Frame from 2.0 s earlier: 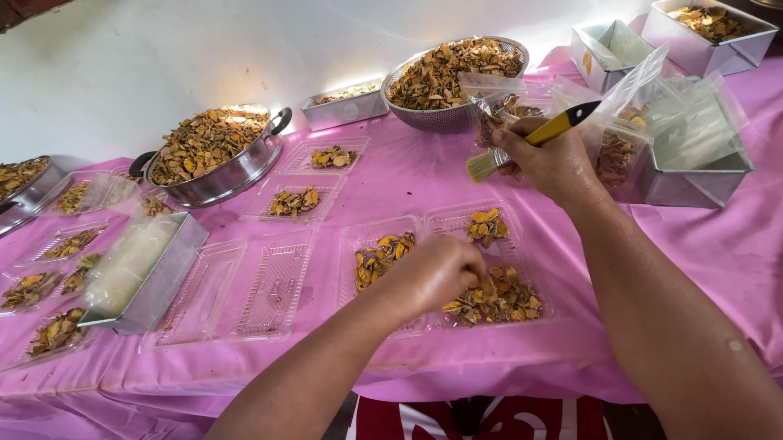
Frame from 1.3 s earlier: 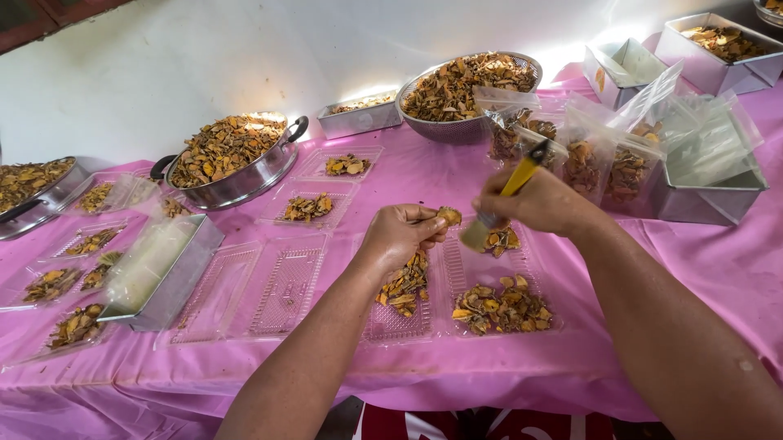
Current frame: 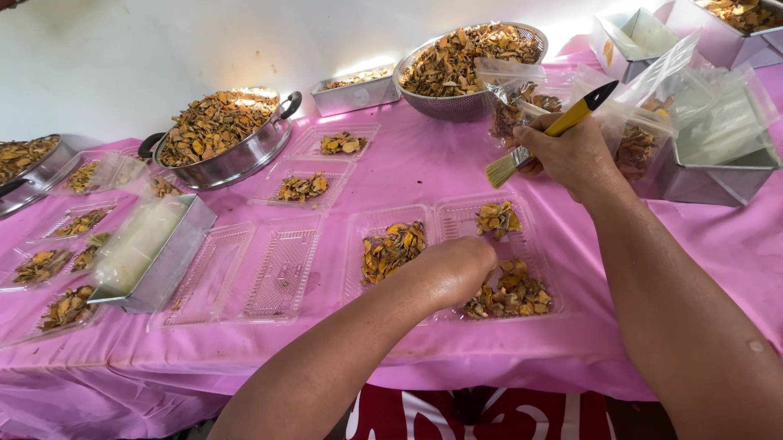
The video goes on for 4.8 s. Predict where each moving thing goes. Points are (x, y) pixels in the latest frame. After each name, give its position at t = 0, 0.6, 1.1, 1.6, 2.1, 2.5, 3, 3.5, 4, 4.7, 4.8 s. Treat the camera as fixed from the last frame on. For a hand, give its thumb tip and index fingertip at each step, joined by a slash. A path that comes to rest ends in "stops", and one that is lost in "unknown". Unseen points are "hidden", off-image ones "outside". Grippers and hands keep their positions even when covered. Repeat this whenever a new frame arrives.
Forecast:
yellow-handled paintbrush: (551, 132) (552, 133) (544, 136) (507, 177) (536, 139) (539, 137) (540, 137) (511, 172) (521, 173) (512, 177) (515, 160)
small dark dried root piece: hidden hidden hidden (429, 196) (466, 204) hidden hidden hidden hidden hidden hidden
dried turmeric slice: hidden hidden hidden hidden hidden hidden hidden (443, 239) (447, 251) (433, 219) (432, 214)
left hand: (475, 302)/(473, 285) (471, 276)/(474, 279) (450, 267)/(470, 257) (419, 206)/(405, 177) (462, 212)/(458, 187) (508, 258)/(515, 251) (502, 280)/(507, 280) (446, 231)/(443, 223) (462, 273)/(465, 248) (430, 221)/(424, 193) (427, 216)/(417, 188)
right hand: (516, 134)/(518, 143) (516, 135)/(518, 143) (510, 140)/(513, 148) (469, 186)/(471, 196) (496, 141)/(498, 143) (505, 139)/(505, 142) (505, 140)/(505, 145) (475, 183)/(473, 191) (482, 182)/(484, 191) (475, 187)/(478, 197) (474, 163)/(476, 174)

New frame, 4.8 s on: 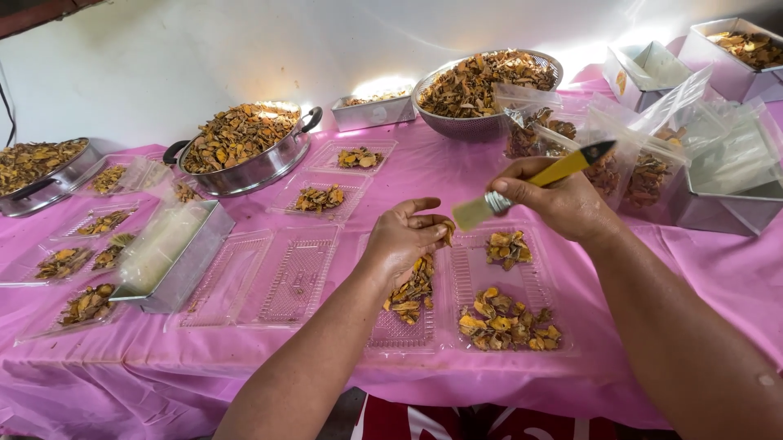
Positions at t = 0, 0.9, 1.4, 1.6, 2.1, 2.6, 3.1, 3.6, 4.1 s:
yellow-handled paintbrush: (533, 183) (572, 149) (569, 154) (567, 156) (564, 157) (564, 158) (555, 170) (522, 201) (564, 156)
dried turmeric slice: (448, 231) (490, 226) hidden hidden hidden hidden hidden hidden hidden
dried turmeric slice: hidden hidden hidden hidden hidden hidden (471, 259) (444, 218) (467, 214)
left hand: (444, 233)/(434, 205) (491, 226)/(489, 197) (493, 282)/(507, 283) (478, 300)/(489, 302) (474, 295)/(478, 299) (480, 307)/(485, 301) (469, 270)/(477, 248) (447, 222)/(441, 213) (468, 218)/(460, 211)
right hand: (493, 185)/(494, 195) (534, 150)/(538, 148) (531, 151)/(533, 153) (527, 157)/(531, 157) (518, 159)/(522, 158) (521, 160)/(524, 157) (513, 173)/(510, 171) (486, 223)/(484, 218) (529, 163)/(526, 156)

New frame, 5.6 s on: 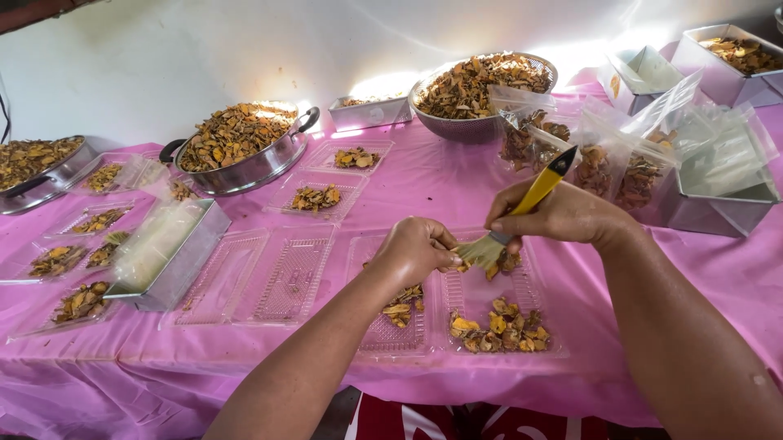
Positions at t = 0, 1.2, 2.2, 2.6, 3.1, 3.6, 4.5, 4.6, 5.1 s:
yellow-handled paintbrush: (522, 208) (520, 198) (562, 156) (558, 159) (556, 159) (523, 199) (537, 178) (538, 178) (504, 211)
dried turmeric slice: (460, 264) (452, 229) hidden hidden hidden hidden hidden hidden hidden
left hand: (449, 263)/(453, 248) (450, 234)/(447, 224) (500, 293)/(505, 293) (497, 318)/(487, 318) (495, 313)/(489, 314) (455, 229)/(451, 223) (473, 239)/(473, 236) (464, 247)/(469, 244) (503, 317)/(501, 317)
right hand: (492, 232)/(483, 228) (490, 214)/(487, 217) (524, 160)/(526, 158) (520, 163)/(523, 163) (518, 165)/(519, 164) (484, 217)/(484, 214) (505, 189)/(498, 183) (504, 188)/(498, 182) (491, 222)/(489, 220)

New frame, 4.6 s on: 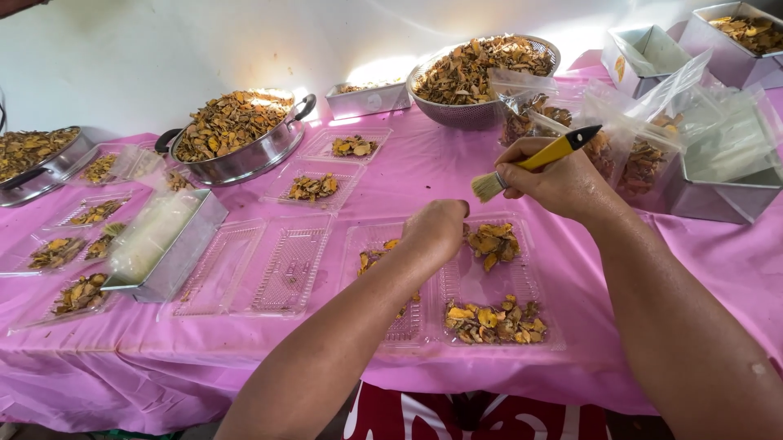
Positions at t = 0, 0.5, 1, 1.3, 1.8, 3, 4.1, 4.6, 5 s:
yellow-handled paintbrush: (536, 160) (502, 194) (516, 180) (521, 176) (523, 170) (558, 145) (539, 212) (570, 196) (553, 207)
small bunch of dried turmeric slices: hidden hidden hidden hidden hidden (466, 254) (459, 232) (472, 233) (469, 230)
left hand: (461, 232)/(467, 229) (499, 301)/(497, 302) (501, 284)/(499, 292) (486, 291)/(477, 295) (483, 293)/(492, 293) (466, 270)/(476, 259) (463, 228)/(451, 202) (478, 233)/(464, 206) (475, 229)/(458, 201)
right hand: (501, 170)/(495, 165) (489, 206)/(487, 204) (503, 190)/(513, 195) (506, 191)/(509, 191) (507, 180)/(507, 180) (513, 156)/(513, 153) (500, 222)/(498, 218) (517, 190)/(510, 189) (507, 215)/(504, 206)

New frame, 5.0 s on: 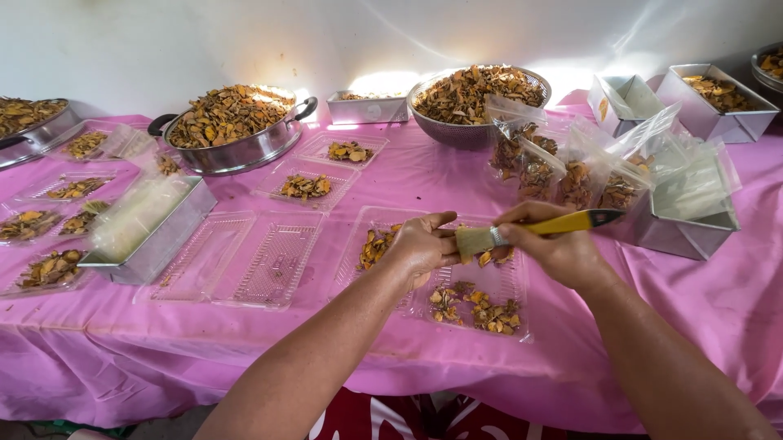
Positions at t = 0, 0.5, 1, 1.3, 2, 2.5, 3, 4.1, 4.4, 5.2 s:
yellow-handled paintbrush: (538, 229) (547, 218) (586, 203) (591, 203) (574, 208) (547, 238) (547, 232) (578, 203) (580, 205) (551, 228)
small bunch of dried turmeric slices: (458, 244) (460, 235) (490, 216) hidden hidden hidden hidden hidden hidden hidden
left hand: (464, 244)/(450, 216) (462, 231)/(445, 208) (493, 216)/(505, 196) (460, 275)/(479, 281) (473, 296)/(482, 303) (468, 250)/(466, 237) (466, 238)/(464, 228) (484, 323)/(499, 310) (475, 307)/(486, 299) (466, 265)/(465, 254)
right hand: (496, 233)/(494, 224) (505, 213)/(503, 211) (545, 185)/(544, 183) (555, 186)/(551, 188) (538, 199)/(529, 195) (503, 244)/(502, 243) (507, 237)/(503, 236) (541, 193)/(540, 193) (540, 193)/(539, 193) (514, 237)/(513, 237)

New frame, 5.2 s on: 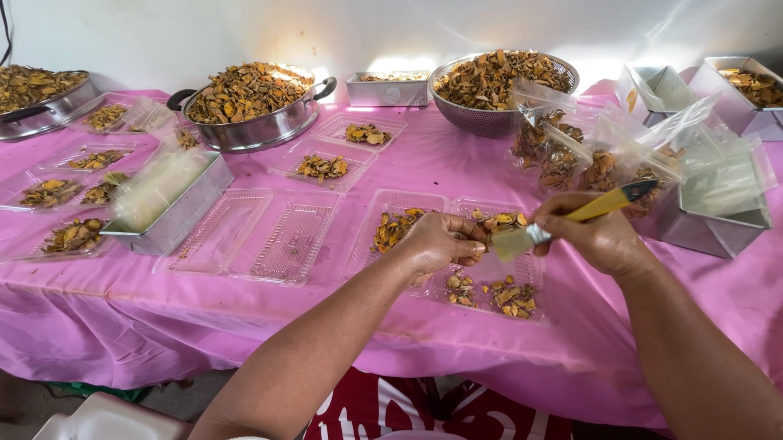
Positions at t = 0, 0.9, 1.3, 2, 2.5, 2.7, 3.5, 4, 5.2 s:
yellow-handled paintbrush: (575, 216) (611, 192) (606, 194) (582, 210) (611, 191) (613, 192) (609, 193) (571, 211) (583, 214)
dried turmeric slice: hidden hidden hidden (493, 235) (498, 192) hidden hidden hidden hidden
left hand: (484, 250)/(483, 239) (514, 271)/(513, 287) (489, 290)/(498, 305) (494, 256)/(498, 238) (498, 203)/(495, 193) (487, 215)/(495, 224) (499, 287)/(516, 302) (523, 314)/(523, 305) (495, 235)/(494, 230)
right hand: (535, 224)/(535, 224) (570, 186)/(566, 192) (563, 188)/(560, 193) (542, 214)/(538, 211) (569, 186)/(567, 191) (571, 185)/(570, 189) (567, 187)/(563, 191) (543, 215)/(541, 211) (542, 217)/(536, 221)

